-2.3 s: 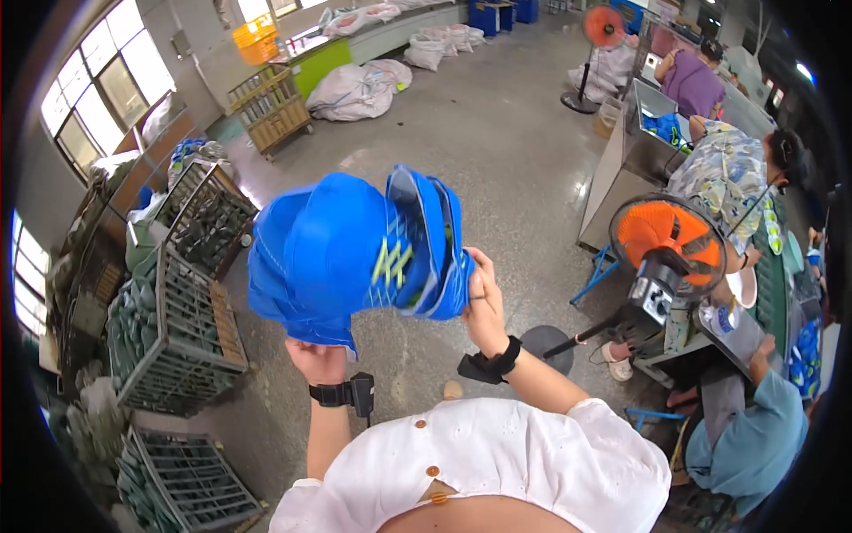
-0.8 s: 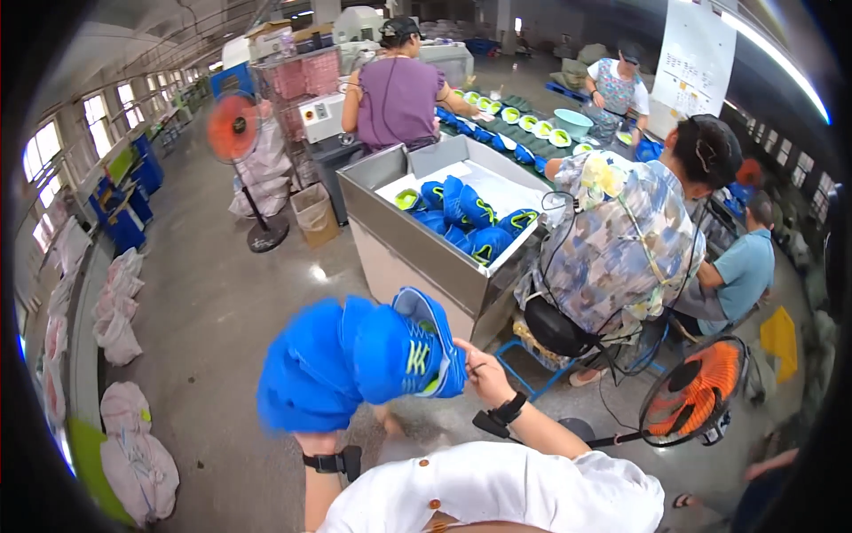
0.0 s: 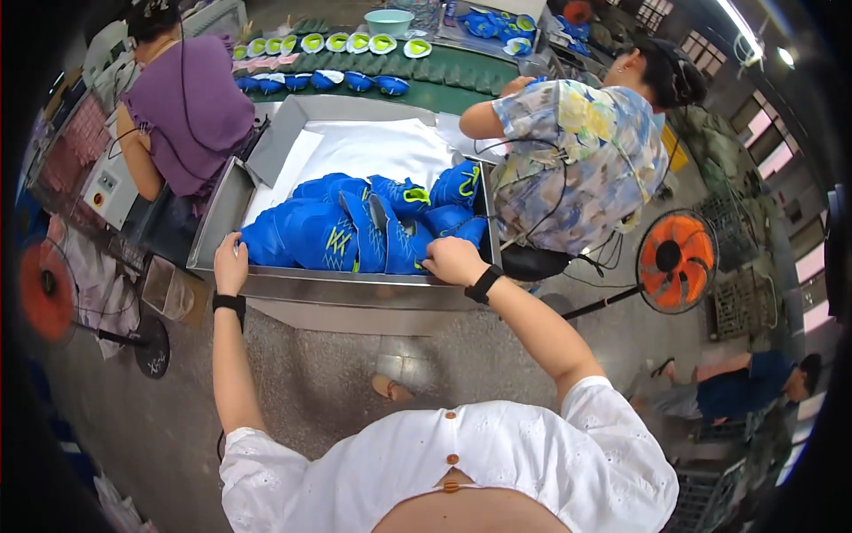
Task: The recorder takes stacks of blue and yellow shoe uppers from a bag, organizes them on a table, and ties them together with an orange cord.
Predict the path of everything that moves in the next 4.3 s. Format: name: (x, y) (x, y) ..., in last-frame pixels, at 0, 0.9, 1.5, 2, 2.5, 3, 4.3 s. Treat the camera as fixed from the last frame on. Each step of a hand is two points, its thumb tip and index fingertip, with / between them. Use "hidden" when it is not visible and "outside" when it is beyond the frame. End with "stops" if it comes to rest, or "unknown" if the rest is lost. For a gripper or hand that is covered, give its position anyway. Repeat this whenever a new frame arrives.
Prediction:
thin black cord: hidden (522, 518) (414, 513) outside outside outside hidden
left hand: (242, 244)/(243, 236) (494, 494)/(490, 490) (466, 465)/(464, 461) (516, 490)/(516, 484) (527, 512)/(528, 506) outside unknown
right hand: (426, 265)/(438, 262) outside outside (335, 526)/(327, 521) outside outside unknown

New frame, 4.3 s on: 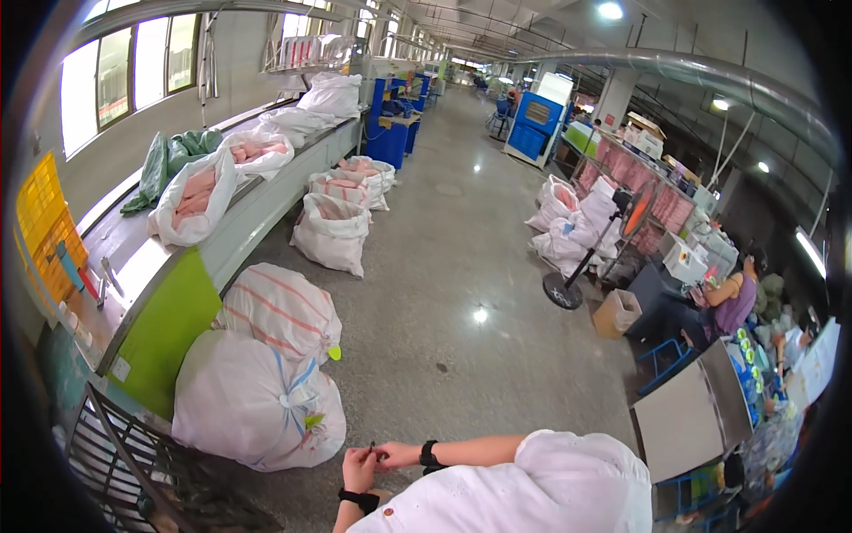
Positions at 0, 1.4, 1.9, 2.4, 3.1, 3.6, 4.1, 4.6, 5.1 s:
thin black cord: (373, 452) (406, 498) (404, 424) (420, 424) (439, 424) (444, 418) (445, 421) (459, 412) (458, 408)
left hand: (372, 458)/(373, 454) (419, 496)/(421, 496) (341, 476)/(339, 476) unknown
right hand: (376, 468)/(374, 466) (402, 494)/(395, 517) (412, 407)/(410, 405) (454, 432)/(455, 431) (451, 410)/(451, 411) (457, 406)/(456, 405) (456, 409)/(456, 408) (479, 394)/(478, 394) (491, 379)/(491, 379)

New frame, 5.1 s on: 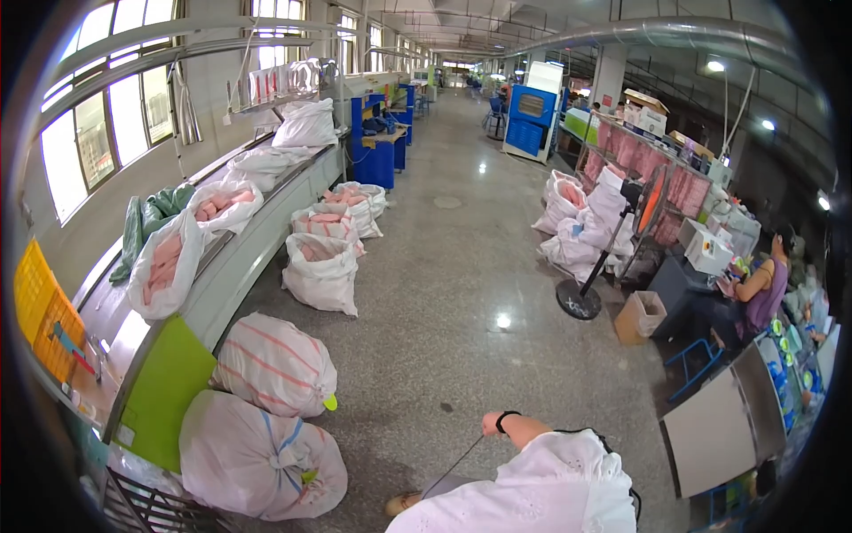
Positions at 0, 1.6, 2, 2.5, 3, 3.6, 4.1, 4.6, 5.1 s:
thin black cord: (453, 466) (407, 437) (436, 454) (480, 446) (493, 382) (476, 286) (496, 338) (513, 383) (526, 419)
right hand: (488, 433)/(490, 432) (437, 387)/(442, 388) (458, 456)/(458, 457) (488, 425)/(475, 428) (521, 285)/(522, 284) (437, 354)/(421, 357) (469, 506)/(464, 510) (531, 468)/(527, 471) (540, 406)/(536, 408)

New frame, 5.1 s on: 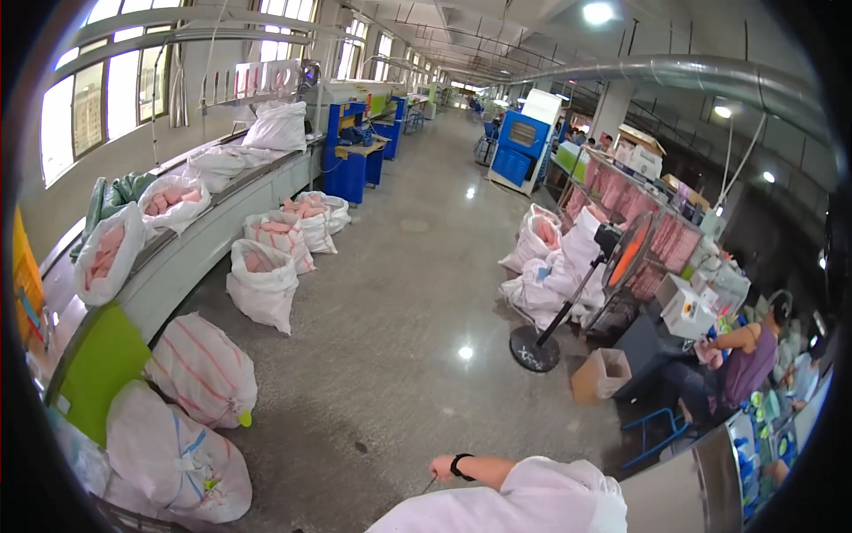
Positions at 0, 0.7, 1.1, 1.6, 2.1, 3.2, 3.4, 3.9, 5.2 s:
thin black cord: (429, 485) (261, 423) (328, 421) (356, 416) (449, 465) outside outside hidden hidden
right hand: (443, 477)/(440, 478) (427, 468)/(435, 469) (389, 446)/(392, 444) (361, 446)/(365, 442) (438, 483)/(448, 471) unknown

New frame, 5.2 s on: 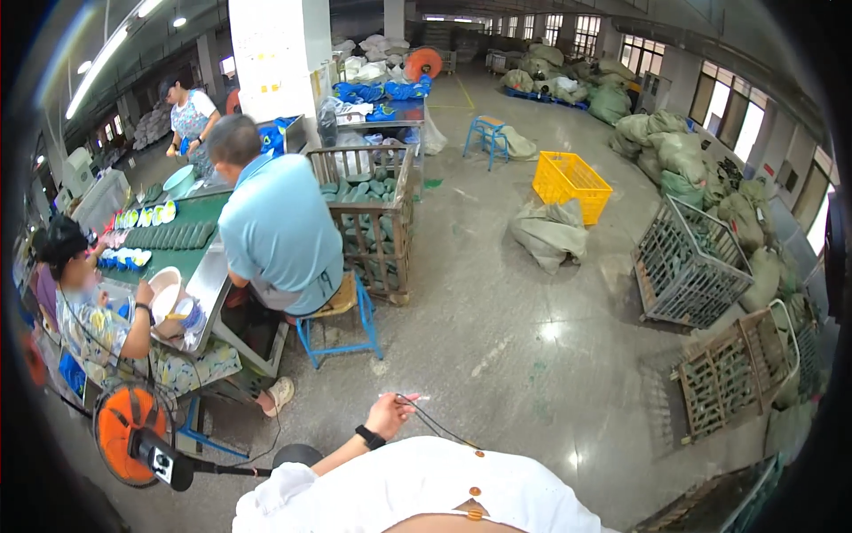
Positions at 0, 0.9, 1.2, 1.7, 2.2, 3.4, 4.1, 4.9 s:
thin black cord: (437, 425) (526, 255) (507, 227) (472, 149) (472, 127) (446, 107) (437, 106) (429, 106)
left hand: (396, 396)/(405, 401) (503, 202)/(504, 201) (505, 184)/(508, 185) (465, 140)/(464, 137) (462, 116)/(462, 115) (430, 97)/(420, 93) (420, 96)/(417, 96) (427, 99)/(425, 97)
right hand: (529, 472)/(526, 475) (553, 300)/(554, 306) (551, 278)/(553, 282) (481, 156)/(478, 162) (479, 135)/(475, 134) (448, 104)/(448, 104) (423, 92)/(422, 90) (421, 103)/(418, 104)

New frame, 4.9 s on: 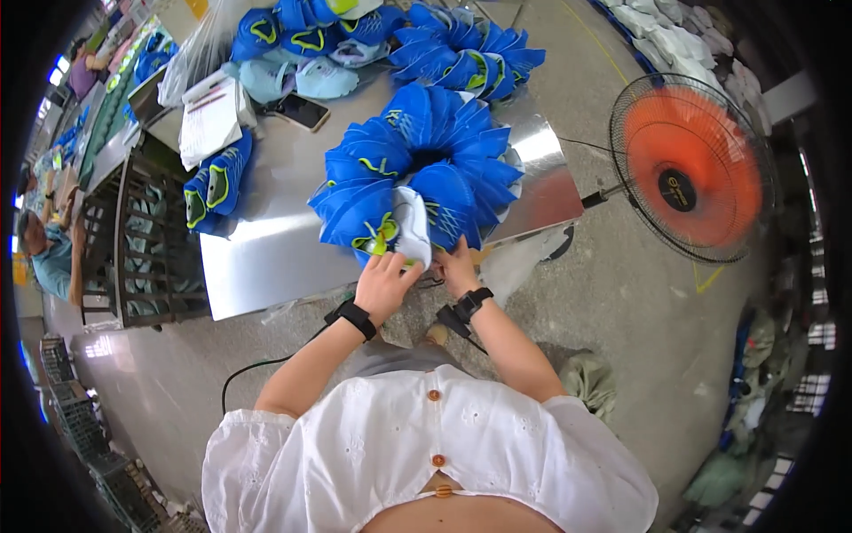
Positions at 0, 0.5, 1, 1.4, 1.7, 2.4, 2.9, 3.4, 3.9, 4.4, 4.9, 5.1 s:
thin black cord: (431, 281) (434, 293) (433, 298) (409, 284) (391, 273) (415, 251) (395, 198) (375, 144) (358, 94) (356, 101) (428, 105) hidden
ring-shaped bundle of blue shoe uppers: (418, 173) (419, 177) (426, 181) (357, 189) (333, 173) (325, 177) (339, 182) (336, 186) (335, 193) (335, 194) (335, 186) (329, 188)
orange cord: hidden hidden hidden hidden hidden hidden hidden (323, 135) (324, 148) (329, 154) (349, 96) (351, 133)
left hand: (404, 281)/(418, 267) (386, 271)/(368, 250) (364, 257)/(364, 217) (286, 263)/(296, 229) (269, 247)/(278, 215) (320, 270)/(322, 246) (353, 125)/(360, 117) (265, 138)/(266, 136) (296, 152)/(297, 144) (311, 166)/(303, 159) (317, 150)/(313, 149) (312, 150)/(314, 143)
right hand: (433, 249)/(442, 233) (440, 262)/(449, 252) (471, 249)/(474, 247) (417, 254)/(439, 230) (397, 235)/(413, 225) (429, 195)/(437, 197) (376, 92)/(372, 78) (393, 131)/(403, 129) (331, 131)/(336, 133) (337, 145)/(343, 149) (460, 43)/(457, 54) (384, 119)/(385, 116)

